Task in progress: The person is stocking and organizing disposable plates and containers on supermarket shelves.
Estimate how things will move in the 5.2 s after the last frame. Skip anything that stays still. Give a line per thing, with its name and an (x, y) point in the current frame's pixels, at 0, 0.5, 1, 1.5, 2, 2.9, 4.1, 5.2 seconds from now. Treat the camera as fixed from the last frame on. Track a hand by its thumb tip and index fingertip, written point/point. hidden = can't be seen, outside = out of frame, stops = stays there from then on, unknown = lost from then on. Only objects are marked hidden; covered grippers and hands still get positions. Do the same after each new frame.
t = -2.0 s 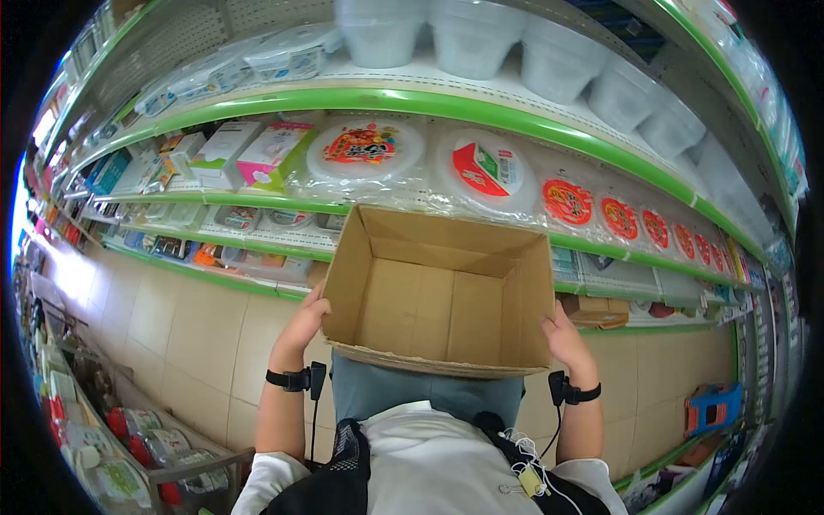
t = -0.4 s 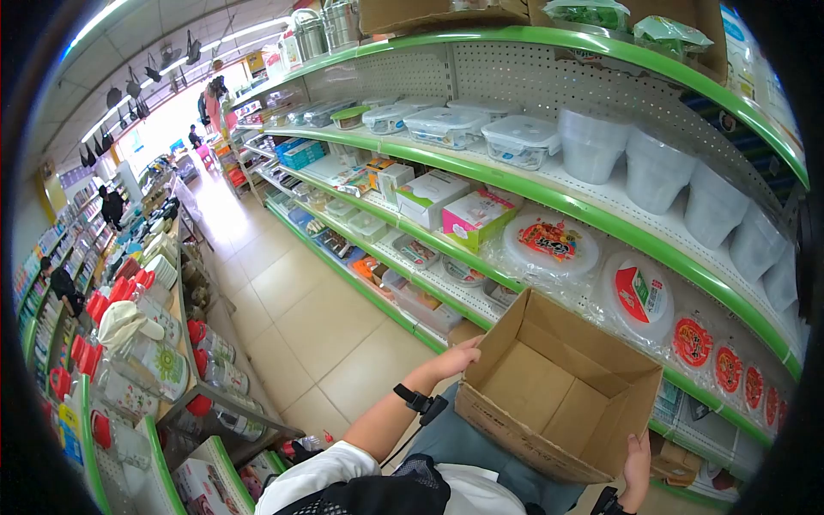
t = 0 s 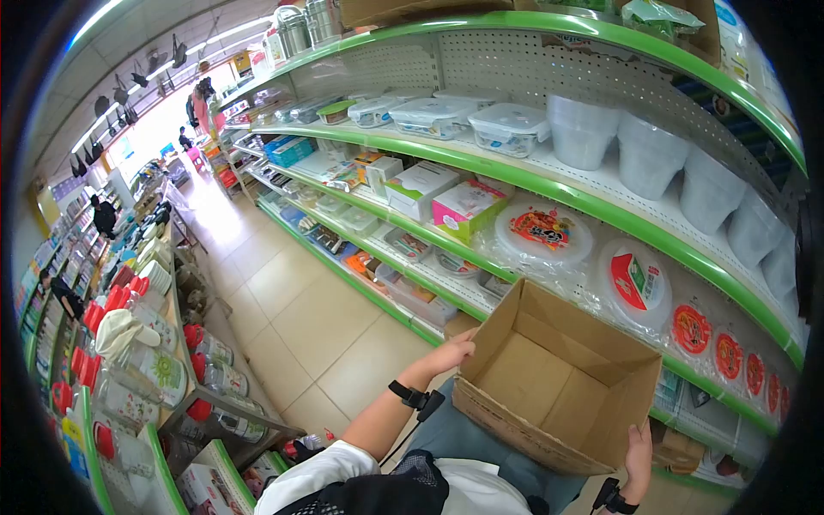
large plate pack with orange label: (542, 234) (542, 234) (542, 234) (542, 234) (542, 234) (542, 234) (534, 232) (580, 261)
left hand: (473, 350)/(487, 326) (475, 349)/(490, 325) (504, 259)/(513, 263) (545, 298)/(554, 306) (544, 301)/(553, 308) (537, 297)/(544, 304) (518, 279)/(541, 291) (503, 281)/(535, 290)
right hand: (635, 425)/(637, 408) (636, 425)/(639, 408) (678, 373)/(683, 357) (632, 352)/(627, 353) (627, 354)/(620, 356) (624, 358)/(614, 364) (561, 251)/(565, 264) (619, 293)/(612, 291)

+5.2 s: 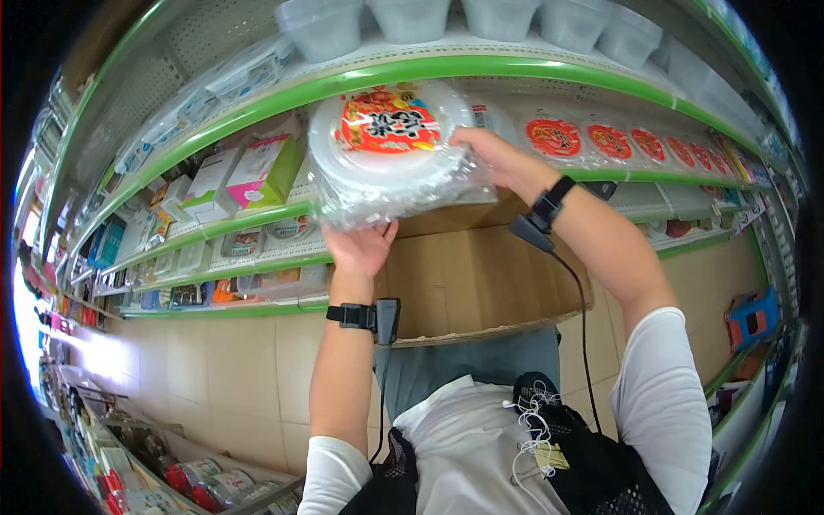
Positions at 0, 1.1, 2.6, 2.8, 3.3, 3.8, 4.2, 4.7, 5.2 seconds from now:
large plate pack with orange label: (390, 139) (490, 282) (460, 278) stops
large plate pack with red and green label: (489, 122) (489, 122) (489, 122) (489, 122) (471, 125) (467, 120) (464, 155) (476, 237) (479, 238)
left hand: (323, 211)/(365, 197) (397, 214)/(403, 213) (397, 184)/(401, 175) (401, 173)/(399, 162) (427, 145)/(414, 150) (441, 138)/(414, 137) (422, 194)/(411, 171) (439, 286)/(432, 274) (446, 292)/(433, 292)
right hand: (450, 140)/(441, 145) (525, 253)/(502, 227) (523, 147)/(534, 136) (521, 153)/(536, 144) (517, 151)/(529, 139) (516, 144)/(525, 125) (522, 167)/(515, 153) (529, 243)/(515, 233) (531, 237)/(518, 216)

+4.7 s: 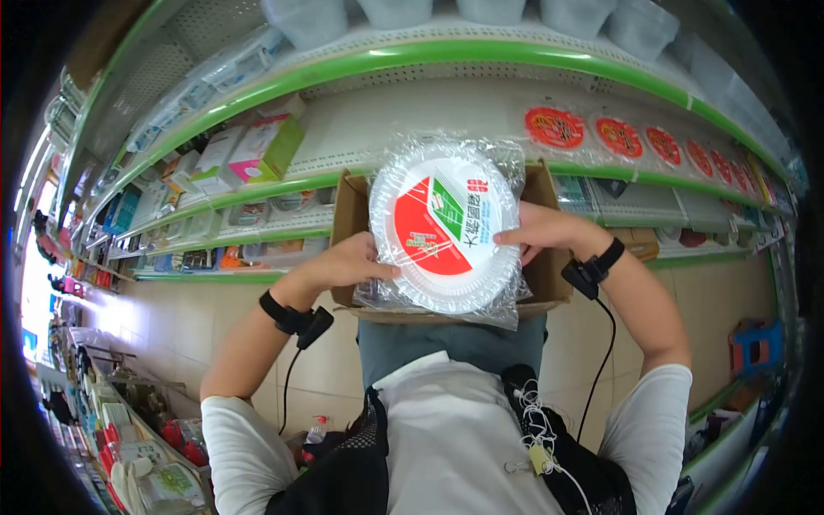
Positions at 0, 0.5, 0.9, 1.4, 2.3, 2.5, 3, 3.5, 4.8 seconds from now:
large plate pack with red and green label: (444, 227) (445, 228) (454, 203) (462, 251) (469, 249) stops
small plate pack with orange label: (554, 127) (554, 127) (554, 127) (554, 127) (553, 125) (551, 125) (484, 108) (447, 216) (442, 260)
left hand: (399, 272)/(399, 259) (402, 279)/(398, 277) (386, 222)/(372, 256) (431, 181)/(440, 192) (418, 189)/(432, 192) (420, 190)/(434, 193) (407, 183)/(425, 187) (365, 179)/(391, 181) (390, 181)/(409, 183)
right hand: (498, 237)/(489, 226) (500, 232)/(492, 209) (500, 181)/(485, 151) (473, 210)/(463, 200) (560, 153)/(554, 136) (554, 159)/(549, 139) (519, 119)/(515, 105) (475, 204)/(467, 196) (615, 159)/(625, 148)

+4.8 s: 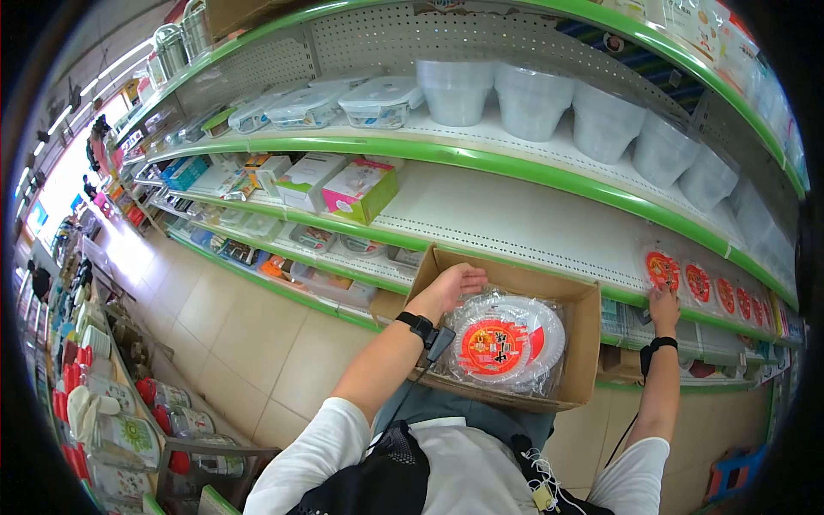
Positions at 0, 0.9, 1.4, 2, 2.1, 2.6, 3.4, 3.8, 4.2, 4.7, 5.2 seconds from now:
small plate pack with orange label: (662, 270) (562, 259) (500, 330) (490, 343) (490, 344) (492, 342) (484, 341) (467, 337) stops
right hand: (654, 293)/(665, 284) (601, 253)/(602, 254) (515, 361)/(512, 348) (516, 334)/(527, 319) (517, 332)/(528, 319) (543, 313)/(558, 302) (514, 341)/(521, 345) (504, 358)/(503, 339) (506, 354)/(504, 338) (512, 338)/(513, 326) (676, 283)/(683, 276)

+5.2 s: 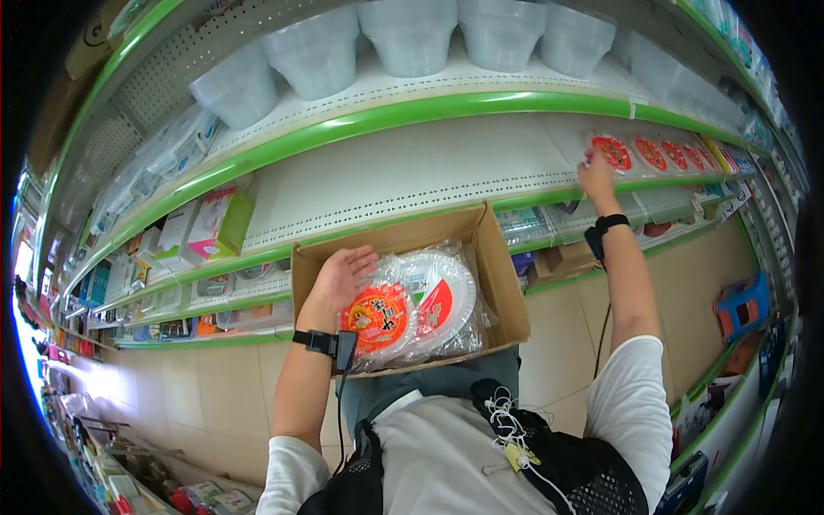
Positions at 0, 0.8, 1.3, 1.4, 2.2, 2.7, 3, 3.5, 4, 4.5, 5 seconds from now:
small plate pack with orange label: (612, 153) (538, 143) (367, 302) (356, 305) (368, 320) (368, 320) (364, 323) (366, 318) stops
left hand: (353, 251)/(371, 250) (345, 243)/(364, 242) (272, 244)/(278, 238) (267, 248)/(273, 241) (306, 257)/(317, 254) (311, 256)/(321, 255) unknown
right hand: (584, 163)/(588, 153) (568, 158)/(564, 147) (444, 290)/(425, 284) (410, 307)/(393, 298) (401, 300)/(402, 289) (399, 315)/(413, 298) (397, 318)/(412, 301) (401, 307)/(413, 291) (401, 294)/(417, 289) (407, 281)/(415, 266) (427, 252)/(432, 227)

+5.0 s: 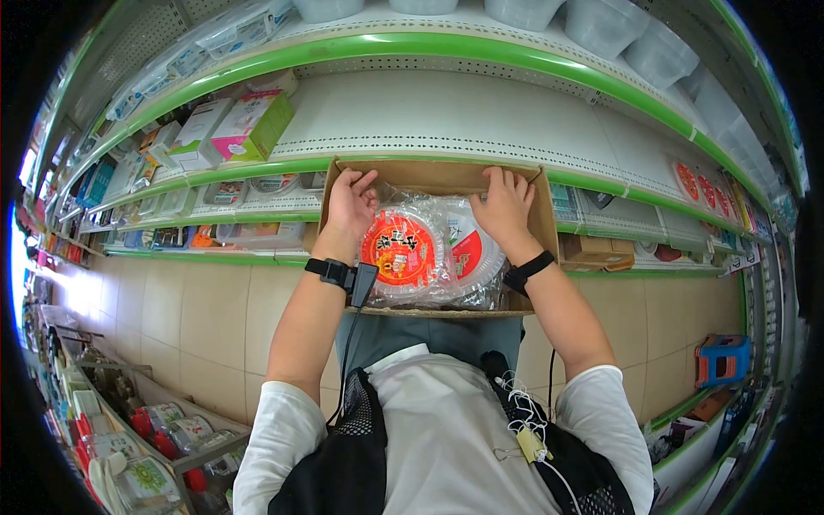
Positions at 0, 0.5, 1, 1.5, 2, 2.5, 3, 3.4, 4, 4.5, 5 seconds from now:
open cardboard box: (438, 238) (438, 238) (438, 238) (437, 238) (434, 237) (435, 241) (436, 248) (445, 250) (452, 246) stops
left hand: (358, 172)/(358, 171) (363, 178)/(350, 167) (376, 182)/(353, 168) (361, 176)/(343, 164) (367, 178)/(350, 163) (359, 183)/(341, 166) (361, 189)/(342, 166) (374, 176)/(363, 155) (394, 171)/(384, 152) (373, 153)/(366, 134) (349, 152)/(339, 129)
right hand: (480, 197)/(491, 174) (473, 201)/(482, 179) (478, 198)/(488, 178) (490, 193)/(501, 173) (482, 198)/(487, 190) (483, 202)/(487, 199) (496, 204)/(499, 203) (506, 207)/(507, 212) (515, 211)/(515, 215) (520, 203)/(521, 204) (544, 199)/(558, 186)

